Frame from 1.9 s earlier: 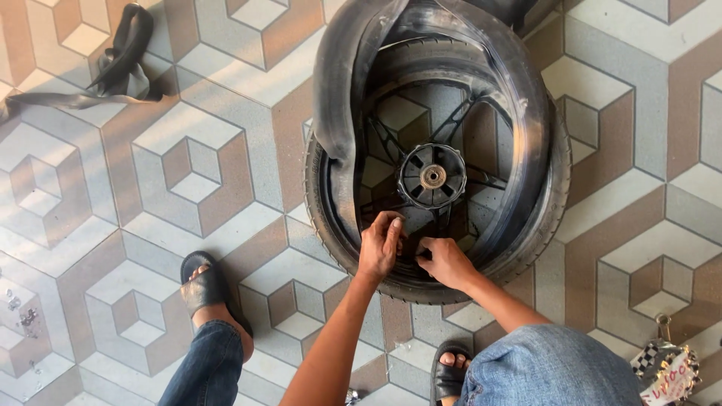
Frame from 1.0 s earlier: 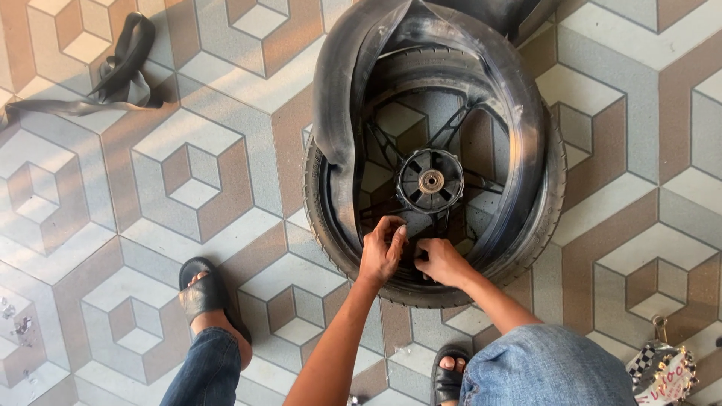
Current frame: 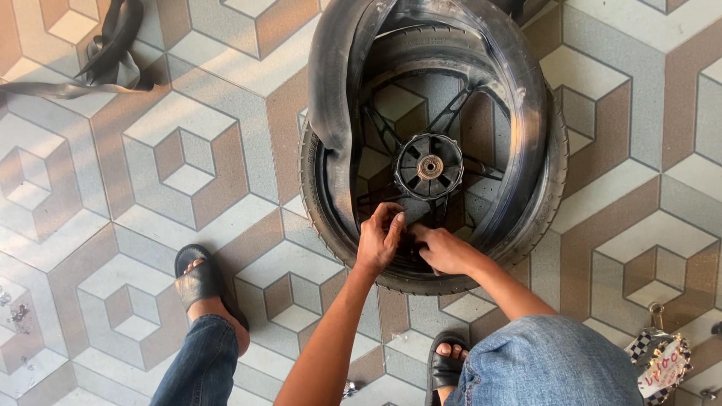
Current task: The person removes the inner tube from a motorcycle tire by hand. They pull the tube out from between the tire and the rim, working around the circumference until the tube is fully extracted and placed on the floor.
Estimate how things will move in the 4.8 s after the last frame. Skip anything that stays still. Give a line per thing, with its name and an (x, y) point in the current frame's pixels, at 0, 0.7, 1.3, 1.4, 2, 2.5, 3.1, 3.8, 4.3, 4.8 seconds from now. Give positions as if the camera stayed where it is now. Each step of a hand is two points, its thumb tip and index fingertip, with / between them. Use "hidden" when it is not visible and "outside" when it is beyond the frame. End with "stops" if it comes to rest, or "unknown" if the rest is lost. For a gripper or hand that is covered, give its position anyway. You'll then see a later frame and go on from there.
motorcycle wheel with tire: (430, 167) (423, 159) (469, 164) stops
gray-black inner tube with valve: (523, 88) (500, 77) (438, 23) (438, 21) (443, 10) (459, 21) (486, 6) outside (502, 15) outside
wide black rubber liner strip: (510, 7) (510, 7) outside outside (263, 139) (312, 151) (377, 146) (415, 123) (384, 148) (423, 137)
left hand: (400, 215)/(402, 212) (314, 162)/(302, 155) (274, 139)/(259, 148) (266, 135)/(262, 144) (262, 89)/(266, 74) (266, 50)/(294, 70) outside/(342, 21) (369, 22)/(375, 46) (343, 15)/(381, 53) (446, 2)/(440, 10)
right hand: (424, 250)/(418, 226) (439, 288)/(421, 251) (455, 219)/(449, 203) (404, 230)/(404, 196) (356, 243)/(361, 181) (379, 211)/(375, 210) (413, 197)/(389, 139) (451, 154)/(408, 151) (402, 187)/(363, 177) (423, 203)/(394, 159)

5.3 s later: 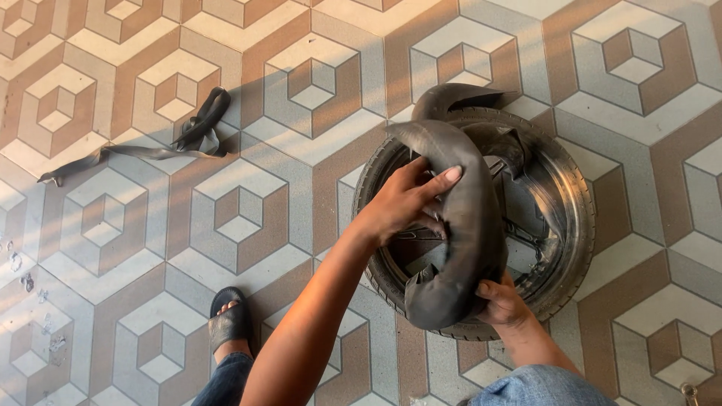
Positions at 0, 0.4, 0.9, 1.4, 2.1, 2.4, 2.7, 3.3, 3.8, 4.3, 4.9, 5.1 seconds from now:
gray-black inner tube with valve: (508, 147) (503, 148) (505, 151) (503, 159) (487, 163) (477, 156) (473, 151) (474, 144) (453, 121) (464, 129) (474, 138) (477, 141)
wide black rubber liner strip: (468, 214) (466, 217) (457, 217) (447, 219) (398, 221) (394, 213) (373, 203) (348, 203) (333, 239) (324, 230) (257, 240) (244, 237)
left hand: (462, 171)/(445, 169) (445, 223)/(452, 217) (433, 218)/(442, 214) (425, 251)/(438, 217) (411, 249)/(408, 254) (379, 201)/(382, 218) (348, 192)/(356, 207) (367, 250)/(365, 228) (308, 222)/(341, 216) (289, 241)/(325, 217) (201, 276)/(236, 222) (228, 268)/(213, 242)
right hand: (473, 288)/(463, 254) (488, 269)/(472, 240) (485, 260)/(473, 232) (477, 243)/(457, 219) (415, 316)/(435, 276) (417, 305)/(451, 278) (412, 306)/(421, 298) (376, 235)/(374, 216) (439, 150)/(433, 166) (367, 258)/(372, 228) (397, 236)/(397, 232) (395, 233)/(400, 227)

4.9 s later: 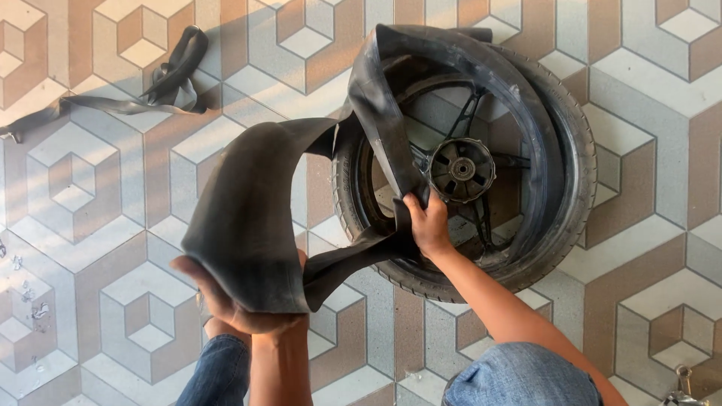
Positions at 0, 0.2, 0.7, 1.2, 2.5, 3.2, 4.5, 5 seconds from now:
gray-black inner tube with valve: (505, 79) (508, 82) (510, 91) (522, 85) (510, 98) (562, 95) (508, 97) (508, 97)
wide black rubber liner strip: (248, 214) (231, 217) (248, 161) (262, 186) (336, 238) (269, 94) stops
left hand: (182, 269)/(221, 198) (207, 268)/(180, 243) (373, 249)/(353, 207) (362, 270)/(356, 277) (393, 382)/(379, 392) (353, 253)/(369, 236) (387, 282)/(404, 233) (389, 278)/(404, 236)
right hand: (408, 198)/(408, 193) (405, 194)/(410, 186) (397, 200)/(411, 191) (398, 196)/(406, 185) (401, 195)/(406, 199) (401, 144)/(414, 147) (435, 285)/(430, 252) (415, 284)/(419, 253)

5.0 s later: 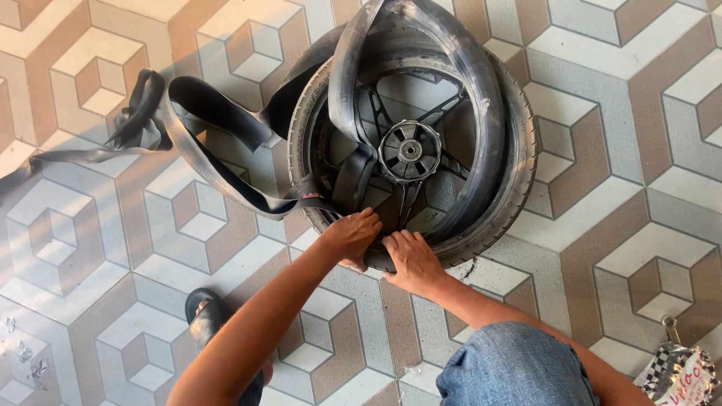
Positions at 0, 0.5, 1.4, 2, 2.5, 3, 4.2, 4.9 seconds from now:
motorcycle wheel with tire: (411, 150) (421, 156) (419, 163) (410, 164) (412, 162) (412, 142) (405, 134) (402, 136)
wide black rubber liner strip: (209, 111) (211, 131) (243, 178) (255, 192) (273, 222) (198, 190) (193, 126) (193, 126)
left hand: (361, 270)/(370, 228) (341, 253)/(342, 207) (436, 283)/(417, 293) (395, 302)/(385, 323) (373, 309)/(365, 327) (365, 224)/(366, 218) (393, 212)/(392, 211) (404, 205)/(386, 205)
right hand: (389, 273)/(388, 242) (403, 243)/(420, 232) (394, 180)/(396, 145) (386, 171)/(397, 139) (385, 160)/(404, 135) (383, 138)/(414, 112) (396, 261)/(401, 230) (396, 262)/(399, 233)

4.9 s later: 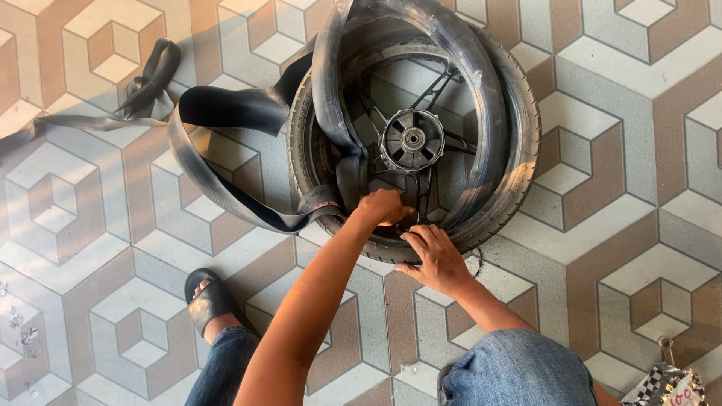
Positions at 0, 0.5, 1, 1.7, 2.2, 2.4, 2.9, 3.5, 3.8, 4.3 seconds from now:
left hand: (409, 209)/(390, 208) (408, 207)/(389, 207) (399, 215)/(389, 212) (407, 235)/(393, 224) (379, 263)/(388, 227) (381, 259)/(388, 230) (374, 255)/(384, 241) (376, 258)/(380, 249) stops
right hand: (398, 266)/(403, 237) (397, 265)/(402, 236) (397, 265)/(402, 236) (397, 267)/(401, 235) (395, 267)/(400, 238) (396, 264)/(401, 236) (399, 267)/(406, 244) stops

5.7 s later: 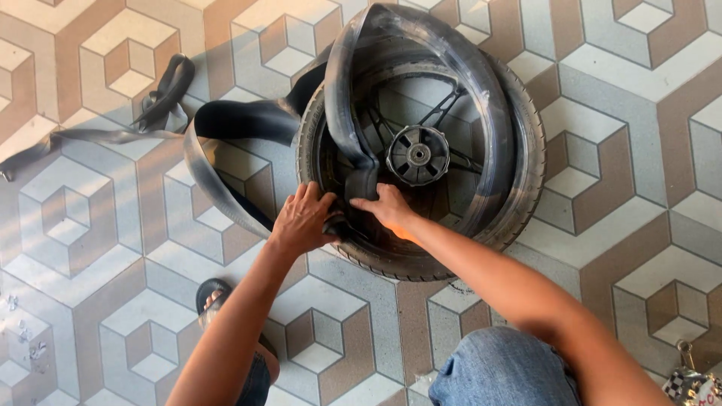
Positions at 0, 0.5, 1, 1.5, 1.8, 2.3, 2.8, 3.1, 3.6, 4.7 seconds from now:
motorcycle wheel with tire: (419, 155) (420, 169) (424, 171) (426, 174) (432, 174) (443, 161) (449, 164) (450, 165) (450, 154) (452, 180)
gray-black inner tube with valve: (483, 85) (479, 95) (485, 97) (493, 96) (515, 94) (537, 80) (526, 79) (521, 79) (526, 73) (513, 97)
wide black rubber liner strip: (212, 126) (215, 162) (246, 198) (277, 199) (274, 203) (274, 203) (274, 203) (274, 203) (268, 188) (342, 215)
left hand: (333, 242)/(330, 198) (339, 259)/(332, 255) (351, 308)/(347, 316) (315, 272)/(313, 268) (392, 302)/(398, 270) (373, 254)/(382, 250) (374, 264)/(397, 245) (379, 259)/(397, 246) (371, 231)/(377, 193) (423, 359)/(419, 370)
right hand: (346, 207)/(361, 203) (377, 218)/(385, 202) (379, 211)/(383, 199) (376, 206)/(376, 190) (374, 185)/(374, 178) (380, 171)/(379, 173) (431, 137)/(432, 142) (456, 126)/(457, 131) (484, 131)/(482, 138) (435, 149)/(444, 140)

